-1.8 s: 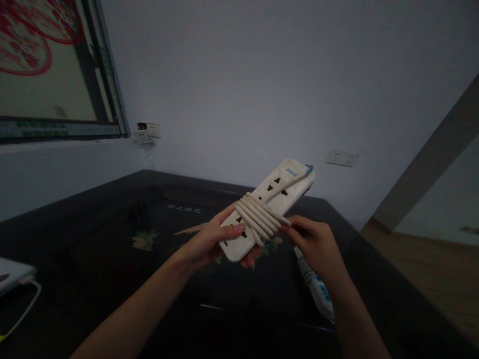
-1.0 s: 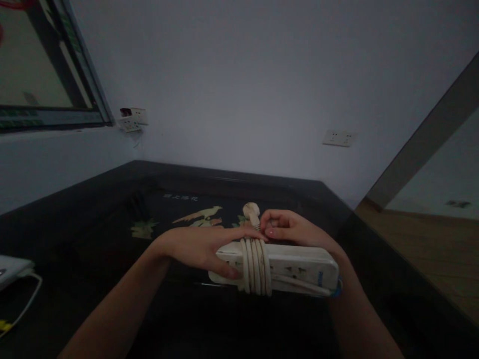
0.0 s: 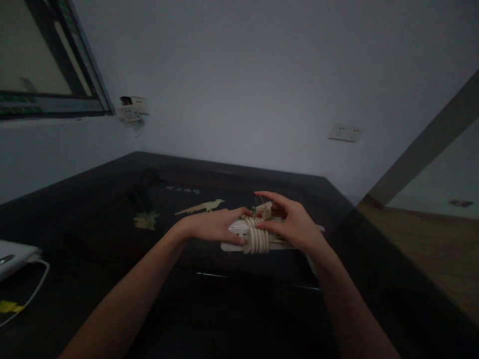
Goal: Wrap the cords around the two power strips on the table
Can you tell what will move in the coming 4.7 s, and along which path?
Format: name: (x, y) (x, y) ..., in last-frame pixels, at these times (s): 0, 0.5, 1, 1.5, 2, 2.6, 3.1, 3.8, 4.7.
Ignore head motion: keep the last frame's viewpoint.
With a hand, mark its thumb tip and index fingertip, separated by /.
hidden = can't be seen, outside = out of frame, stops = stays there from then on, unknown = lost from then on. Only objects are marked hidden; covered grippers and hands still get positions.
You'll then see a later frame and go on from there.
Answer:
white power strip with cream cord: (266, 236) (267, 233) (264, 239) (259, 219) (257, 213) (260, 219) (257, 215) (263, 228) (272, 268)
right hand: (257, 225)/(254, 197) (261, 211)/(258, 191) (264, 219)/(257, 204) (268, 211)/(262, 192) (268, 202)/(266, 187) (271, 202)/(267, 186) (269, 198)/(269, 188) (264, 200)/(264, 201) (259, 197)/(257, 206)

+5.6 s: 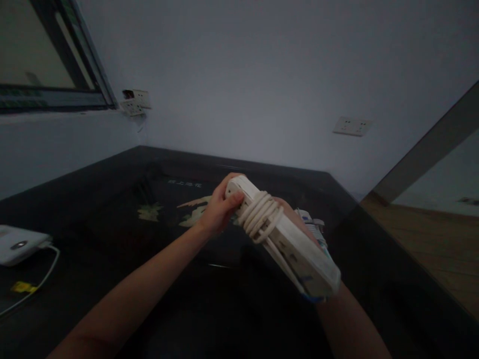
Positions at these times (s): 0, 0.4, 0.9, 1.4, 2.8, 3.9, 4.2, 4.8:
white power strip with cream cord: (274, 229) (270, 217) (268, 206) (276, 214) (303, 240) (285, 238) stops
left hand: (246, 193)/(243, 183) (254, 197)/(248, 186) (251, 191)/(245, 185) (260, 209)/(260, 197) (295, 267)/(291, 228) (272, 244)/(276, 235) (272, 238)/(278, 233) (274, 246)/(278, 230)
right hand: (259, 193)/(257, 203) (282, 184)/(284, 181) (282, 184)/(284, 175) (275, 190)/(276, 179) (299, 254)/(310, 232) (284, 261)/(294, 234) (283, 256)/(292, 232) (280, 257)/(291, 235)

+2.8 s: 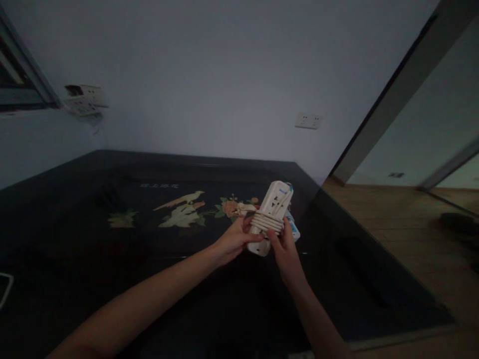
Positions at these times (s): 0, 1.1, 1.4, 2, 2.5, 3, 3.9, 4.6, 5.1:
white power strip with cream cord: (271, 216) (260, 220) (262, 218) (261, 217) (264, 223) stops
left hand: (265, 238)/(262, 210) (249, 228)/(253, 219) (249, 223)/(254, 218) (252, 229)/(254, 215) (232, 223)/(236, 210) unknown
right hand: (268, 228)/(277, 210) (260, 239)/(267, 216) (259, 235)/(265, 214) (256, 236)/(264, 217) (232, 245)/(233, 217) (199, 287)/(196, 244) (202, 276)/(199, 248) (199, 286)/(197, 252) (201, 283)/(198, 254)

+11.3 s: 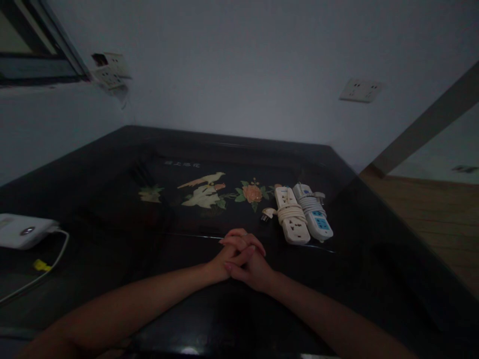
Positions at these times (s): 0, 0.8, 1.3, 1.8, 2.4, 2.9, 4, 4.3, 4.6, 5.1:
white power strip with cream cord: (291, 214) (291, 214) (291, 214) (291, 214) (291, 214) (287, 211) (253, 220) (255, 219) (252, 211) (251, 203)
left hand: (255, 254)/(263, 255) (255, 253)/(263, 255) (256, 253)/(264, 256) (253, 250)/(266, 237) (256, 241)/(261, 231) (263, 252)/(266, 252) (258, 271)/(258, 237) (259, 263)/(256, 237) (251, 246)/(249, 228) (232, 230)/(236, 217)
right hand: (224, 267)/(219, 244) (224, 267)/(219, 244) (224, 266)/(219, 244) (223, 265)/(217, 237) (291, 214)/(298, 199) (282, 227)/(291, 203) (257, 240)/(261, 218) (259, 247)/(265, 220) (265, 248)/(274, 217) (254, 240)/(250, 231)

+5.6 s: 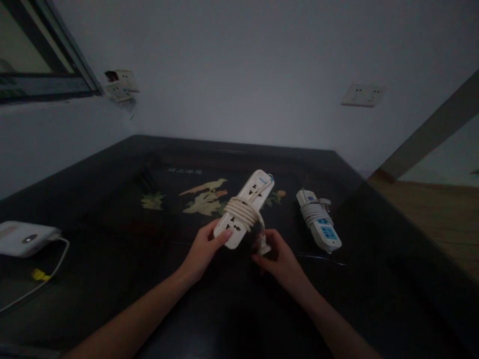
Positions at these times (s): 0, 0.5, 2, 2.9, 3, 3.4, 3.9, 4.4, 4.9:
white power strip with cream cord: (245, 208) (259, 238) (252, 215) (249, 222) (247, 217) (255, 230) (247, 220) (243, 229) (258, 232)
left hand: (233, 229)/(235, 223) (237, 237)/(238, 241) (229, 227)/(232, 223) (211, 216)/(216, 222) (211, 216)/(216, 220) (225, 227)/(227, 232) (224, 223)/(225, 223) (214, 219)/(214, 227) (222, 223)/(225, 232)
right hand: (253, 255)/(259, 239) (317, 212)/(323, 204) (246, 270)/(239, 258) (295, 225)/(285, 220) (287, 232)/(275, 226) (242, 274)/(238, 252) (246, 277)/(239, 260) (291, 223)/(292, 214) (257, 257)/(250, 248)

